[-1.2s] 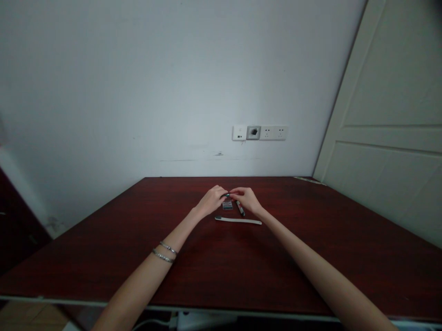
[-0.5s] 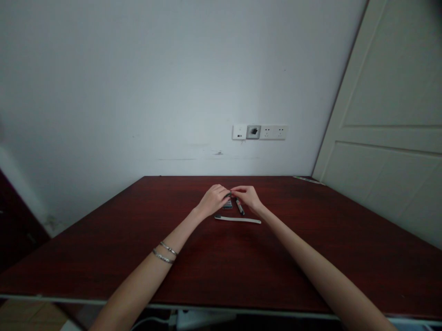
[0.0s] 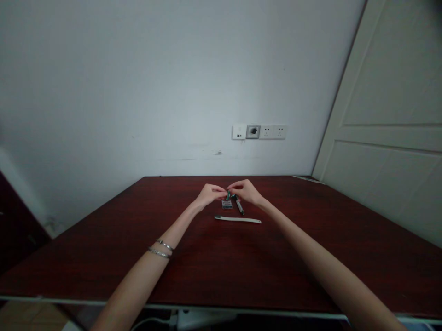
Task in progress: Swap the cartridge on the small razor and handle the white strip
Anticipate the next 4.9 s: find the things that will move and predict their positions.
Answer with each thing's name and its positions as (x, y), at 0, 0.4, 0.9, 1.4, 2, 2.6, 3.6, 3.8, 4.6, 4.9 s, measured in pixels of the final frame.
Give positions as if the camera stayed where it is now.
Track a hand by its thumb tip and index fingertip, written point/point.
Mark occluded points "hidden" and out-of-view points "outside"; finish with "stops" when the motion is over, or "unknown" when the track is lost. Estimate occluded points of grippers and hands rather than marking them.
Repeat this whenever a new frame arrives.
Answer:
green razor cartridge: (229, 194) (227, 195) (221, 186) (222, 184) (227, 190) (228, 202) (227, 202) (227, 202) hidden hidden
left hand: (227, 194)/(227, 194) (226, 195)/(227, 195) (220, 184)/(221, 185) (221, 183)/(220, 184) (221, 189)/(222, 185) (224, 209)/(227, 198) (223, 207)/(223, 194) (219, 204)/(220, 194) (210, 206)/(214, 202) (210, 206)/(213, 202)
right hand: (230, 191)/(227, 191) (228, 192)/(224, 192) (227, 190)/(224, 188) (225, 186)/(224, 186) (232, 192)/(230, 193) (233, 200)/(230, 202) (234, 199)/(233, 199) (238, 199)/(237, 200) (242, 220)/(240, 219) (241, 220)/(239, 220)

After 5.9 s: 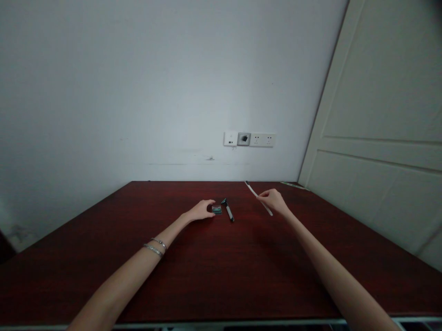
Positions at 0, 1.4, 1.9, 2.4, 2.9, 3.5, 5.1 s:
long white strip: (259, 198) (275, 211) stops
clear cartridge case: (217, 210) (226, 201) (236, 209) (237, 211) (265, 197) (286, 210) (284, 209)
left hand: (214, 214)/(217, 202) (224, 207)/(222, 195) (234, 217)/(233, 201) (235, 219)/(235, 203) (223, 207)/(221, 209) (229, 207)/(226, 212) (216, 197)/(215, 202)
right hand: (258, 198)/(259, 199) (269, 204)/(271, 205) (245, 218)/(241, 202) (244, 220)/(240, 207) (270, 203)/(266, 195) (292, 214)/(285, 208) unknown

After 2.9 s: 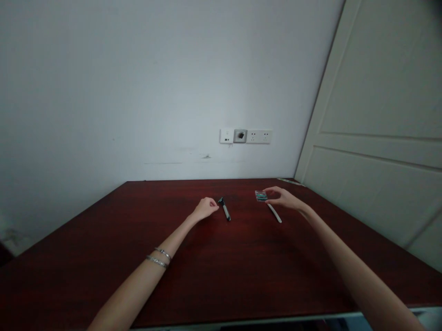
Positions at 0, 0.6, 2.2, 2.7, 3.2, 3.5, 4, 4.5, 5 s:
small black and silver razor: (225, 210) (225, 210) hidden (271, 194) (288, 203) (287, 203) stops
clear cartridge case: (261, 196) (281, 207) stops
left hand: (219, 207)/(218, 209) (225, 207)/(222, 211) (212, 196)/(212, 201) (212, 197)/(211, 202) (211, 198)/(211, 202) (211, 198)/(211, 202) (213, 198)/(213, 203) (200, 213)/(201, 208) (204, 217)/(202, 209)
right hand: (266, 202)/(263, 193) (288, 211)/(281, 205) unknown

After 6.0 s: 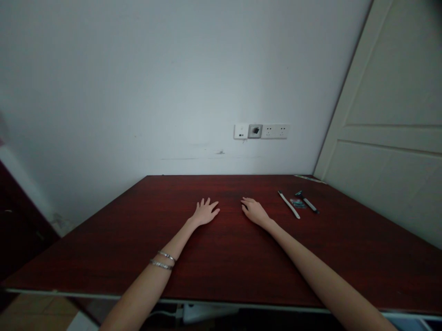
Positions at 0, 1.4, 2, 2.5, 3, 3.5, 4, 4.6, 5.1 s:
small black and silver razor: (308, 202) (307, 200) (273, 178) (238, 179) (214, 197) (213, 206) stops
left hand: (220, 209)/(218, 202) (220, 194)/(224, 193) (242, 180)/(241, 184) (239, 174)/(237, 183) (216, 195)/(213, 199) (214, 204)/(212, 203) (218, 202)/(215, 202) (220, 202)/(215, 202) (219, 198)/(213, 205)
right hand: (243, 206)/(241, 202) (309, 206)/(312, 206) (276, 184)/(276, 185) (239, 186)/(240, 185) (262, 196)/(264, 198) (280, 205)/(285, 205) (284, 207)/(287, 208) (290, 206)/(292, 207) (290, 206)/(290, 206)

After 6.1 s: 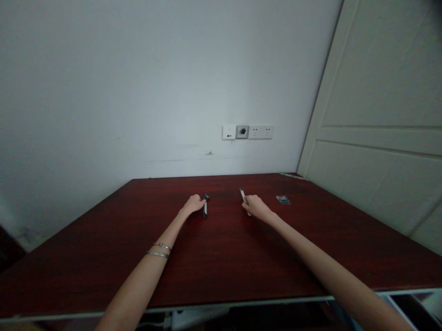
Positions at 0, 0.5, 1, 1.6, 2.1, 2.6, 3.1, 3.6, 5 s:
long white strip: (245, 200) (226, 206) stops
clear cartridge case: (283, 200) (283, 200) (283, 200) (283, 200) (284, 200) (284, 198) (242, 199) (236, 201) (236, 202)
left hand: (206, 200)/(201, 208) (209, 201)/(202, 208) (207, 196)/(201, 206) (194, 195)/(192, 198) (191, 192)/(190, 198) (191, 192)/(191, 198) (191, 193)/(192, 199) (192, 193)/(193, 199) (196, 200)/(193, 196)
right hand: (245, 203)/(246, 206) (226, 211)/(228, 213) (226, 206)/(231, 207) (281, 198)/(286, 188) (280, 202)/(282, 193) (279, 199)/(283, 191) (240, 204)/(241, 189) (233, 206)/(235, 191) (256, 196)/(253, 194)

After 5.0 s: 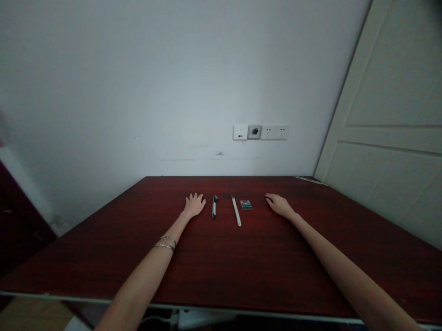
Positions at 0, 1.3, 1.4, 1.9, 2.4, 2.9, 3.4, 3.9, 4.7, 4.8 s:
left hand: (205, 200)/(203, 196) (214, 199)/(211, 206) (214, 200)/(210, 207) (213, 199)/(210, 206) (200, 200)/(197, 197) (200, 200)/(197, 196) (200, 200)/(197, 196) (202, 194)/(198, 193) (216, 208)/(213, 209) (216, 208)/(212, 209)
right hand: (268, 199)/(265, 197) (233, 214)/(240, 214) (234, 214)/(239, 215) (229, 213)/(235, 216) (265, 192)/(266, 194) (277, 201)/(274, 197) stops

